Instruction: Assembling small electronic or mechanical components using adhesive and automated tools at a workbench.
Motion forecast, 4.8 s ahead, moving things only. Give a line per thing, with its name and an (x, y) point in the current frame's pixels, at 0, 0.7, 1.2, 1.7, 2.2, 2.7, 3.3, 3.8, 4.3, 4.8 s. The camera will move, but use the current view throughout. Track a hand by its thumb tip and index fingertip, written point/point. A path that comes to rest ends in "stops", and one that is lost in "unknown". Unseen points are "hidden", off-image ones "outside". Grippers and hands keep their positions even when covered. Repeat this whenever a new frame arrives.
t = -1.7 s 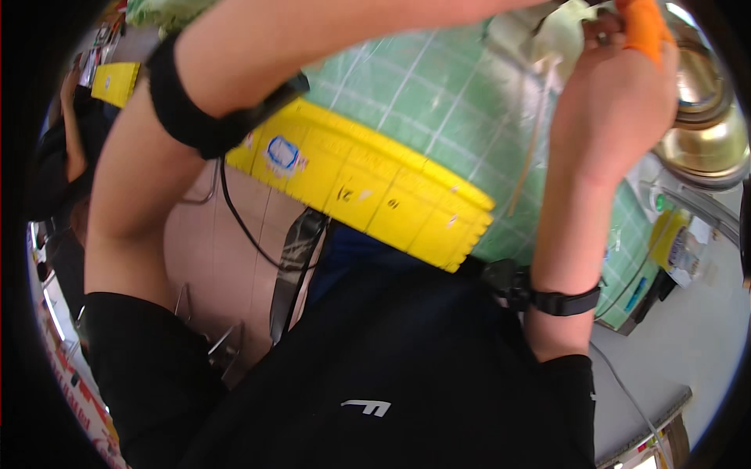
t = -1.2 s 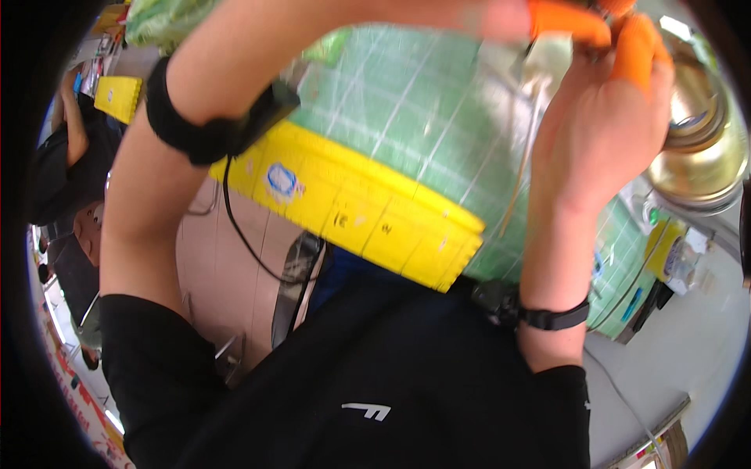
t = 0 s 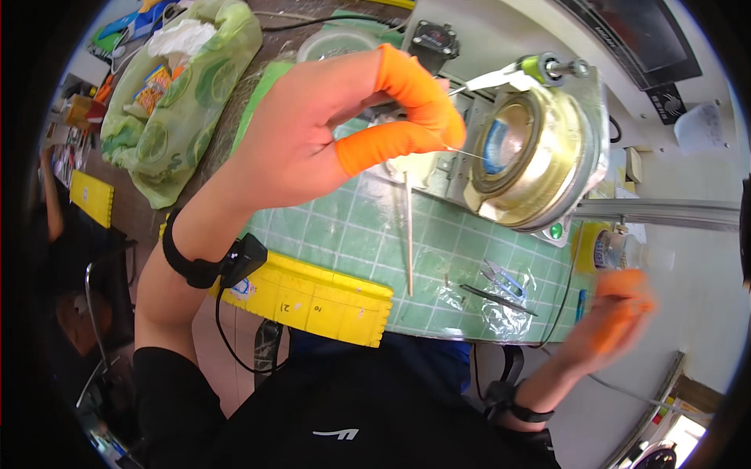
white glue bottle with green nozzle: hidden (723, 281) (605, 129) (607, 125) (623, 298) (666, 253) hidden hidden hidden hidden
long black tweezers: (498, 299) (498, 299) (498, 299) (498, 299) (498, 299) (498, 299) (487, 300) (691, 240) (586, 174) (581, 188)
left hand: (422, 142)/(426, 130) (428, 148)/(437, 125) (444, 161)/(448, 130) (436, 161)/(439, 131) (412, 144)/(415, 131) (370, 119)/(371, 114) (426, 131)/(433, 113) (436, 147)/(432, 127) (444, 144)/(446, 123) (444, 146)/(444, 122)
right hand: (630, 308)/(622, 289) (722, 297)/(721, 264) (697, 133)/(589, 79) (684, 162)/(605, 105) (667, 318)/(651, 261) (662, 258)/(662, 251) (497, 309)/(500, 297) (720, 292)/(718, 237) (595, 179)/(597, 136) (579, 181)/(580, 136)

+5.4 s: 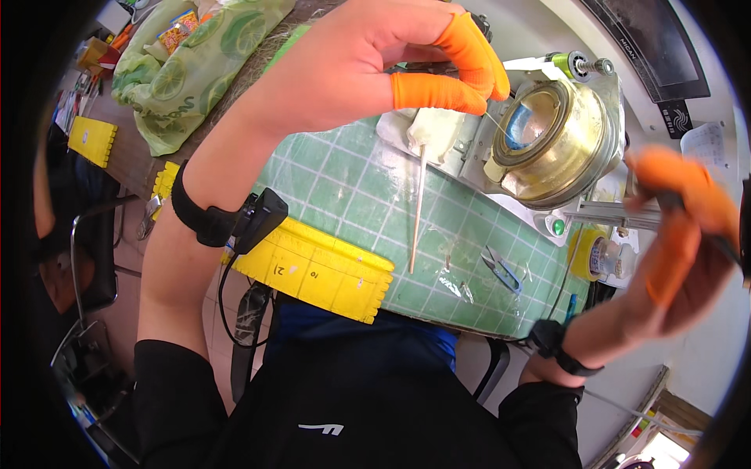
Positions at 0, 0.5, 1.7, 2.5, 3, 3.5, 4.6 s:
long black tweezers: (681, 206) (482, 286) (490, 280) stops
small silver fish hook: (495, 123) hidden hidden outside (480, 456) (464, 455) outside
left hand: (471, 107)/(468, 88) (495, 144)/(493, 123) unknown
right hand: (661, 222)/(662, 186) (499, 298)/(501, 284) (660, 310)/(663, 289) (576, 447)/(562, 431) outside/(507, 442) (449, 445)/(478, 442) outside/(471, 462)

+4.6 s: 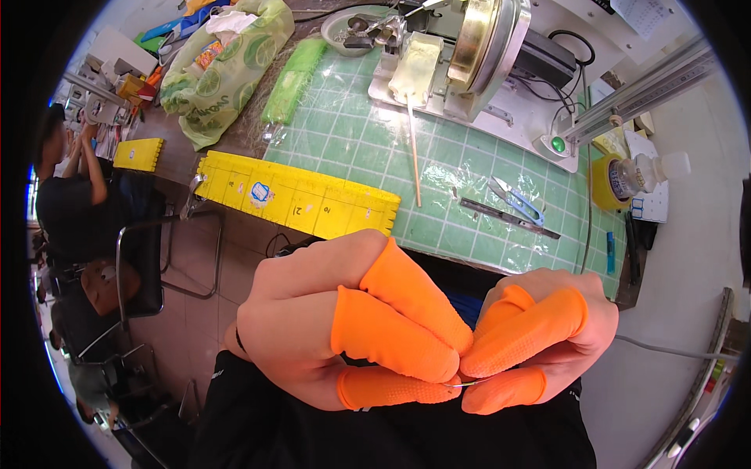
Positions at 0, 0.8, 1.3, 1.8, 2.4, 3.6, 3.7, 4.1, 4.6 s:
left hand: (441, 386)/(446, 355) (400, 324)/(400, 295) (122, 240)/(112, 230) (122, 278)/(102, 276) (291, 241)/(290, 226) (136, 73)/(139, 69) (277, 10)/(276, 8) (370, 39)/(371, 37) (365, 35)/(365, 32)
right hand: (452, 403)/(470, 358) (427, 317)/(432, 305) (400, 303)/(392, 235) (390, 256)/(369, 209) (381, 257)/(367, 211) (413, 234)/(396, 182) (420, 217)/(407, 166) (420, 208)/(414, 176) (419, 193)/(412, 165)

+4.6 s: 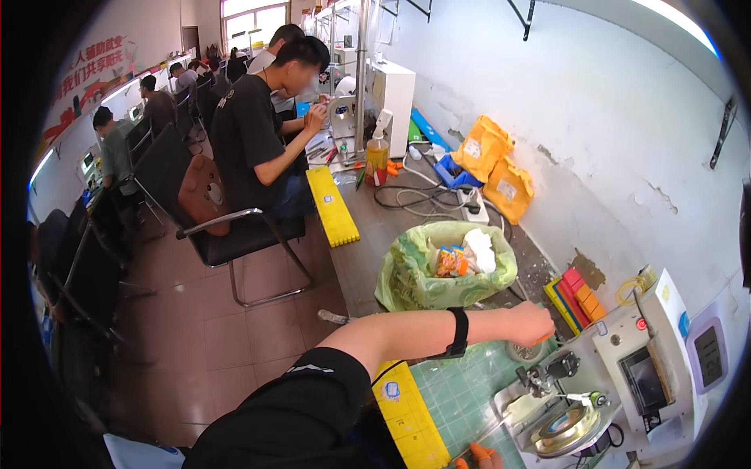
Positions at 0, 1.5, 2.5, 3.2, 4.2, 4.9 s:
small silver fish hook: hidden hidden (463, 433) hidden hidden (549, 389)
left hand: (530, 338)/(532, 336) (524, 344)/(526, 342) (457, 445)/(460, 440) (459, 443)/(475, 440) (540, 378)/(551, 377) (535, 379)/(551, 379)
right hand: (464, 463)/(475, 448) (464, 462)/(474, 450) (467, 456)/(481, 442) (466, 455)/(476, 454) (533, 410)/(537, 396) (542, 395)/(547, 393)

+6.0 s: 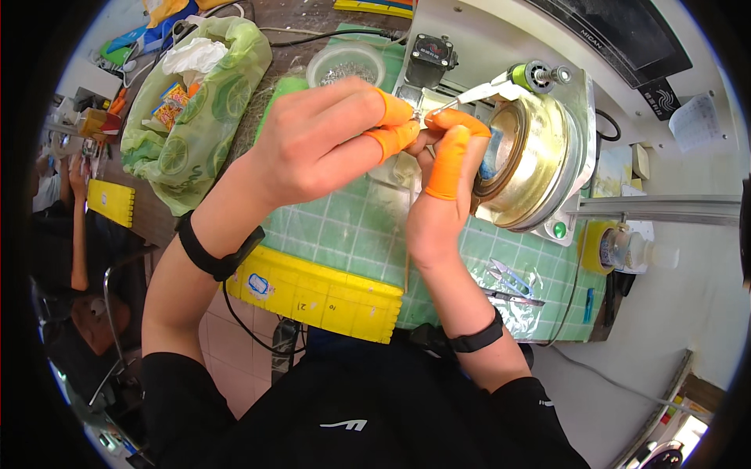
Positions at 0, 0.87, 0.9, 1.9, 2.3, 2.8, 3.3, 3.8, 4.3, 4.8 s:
left hand: (372, 143)/(397, 125) (336, 178)/(354, 160) (335, 181)/(355, 159) (437, 332)/(468, 312) (464, 345)/(497, 328) (460, 356)/(492, 337) (490, 345)/(497, 329) (490, 371)/(513, 339) (473, 351)/(488, 339) (290, 231)/(293, 194)
right hand: (456, 131)/(438, 113) (434, 291)/(426, 298) (420, 302)/(419, 303) (691, 289)/(692, 290) (656, 305)/(661, 304) (709, 250)/(714, 252) (712, 259)/(718, 261) (587, 341)/(594, 338) (467, 434)/(480, 419) (565, 237)/(576, 231)

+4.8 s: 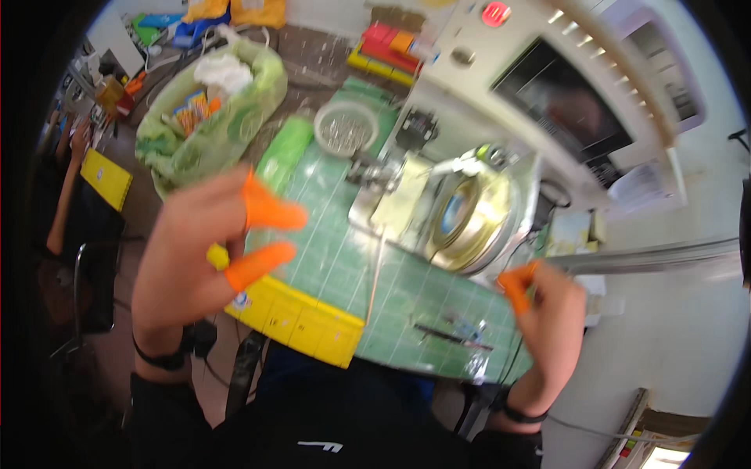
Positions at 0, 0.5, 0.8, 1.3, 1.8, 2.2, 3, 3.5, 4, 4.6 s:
left hand: (285, 251)/(295, 223) (435, 199)/(444, 191) (391, 200)/(407, 182) (307, 172)/(329, 159) (325, 179)/(334, 169) (308, 162)/(326, 138) (286, 161)/(299, 143) (383, 148)/(392, 166) (378, 132)/(398, 115) (448, 150)/(457, 153)
right hand: (506, 284)/(515, 280) (477, 225)/(487, 205) (490, 239)/(495, 228) (505, 247)/(512, 238) (509, 259)/(516, 252) (565, 282)/(574, 274) (550, 300)/(553, 291) (368, 343)/(382, 321) (386, 206)/(409, 179) (423, 174)/(422, 162)

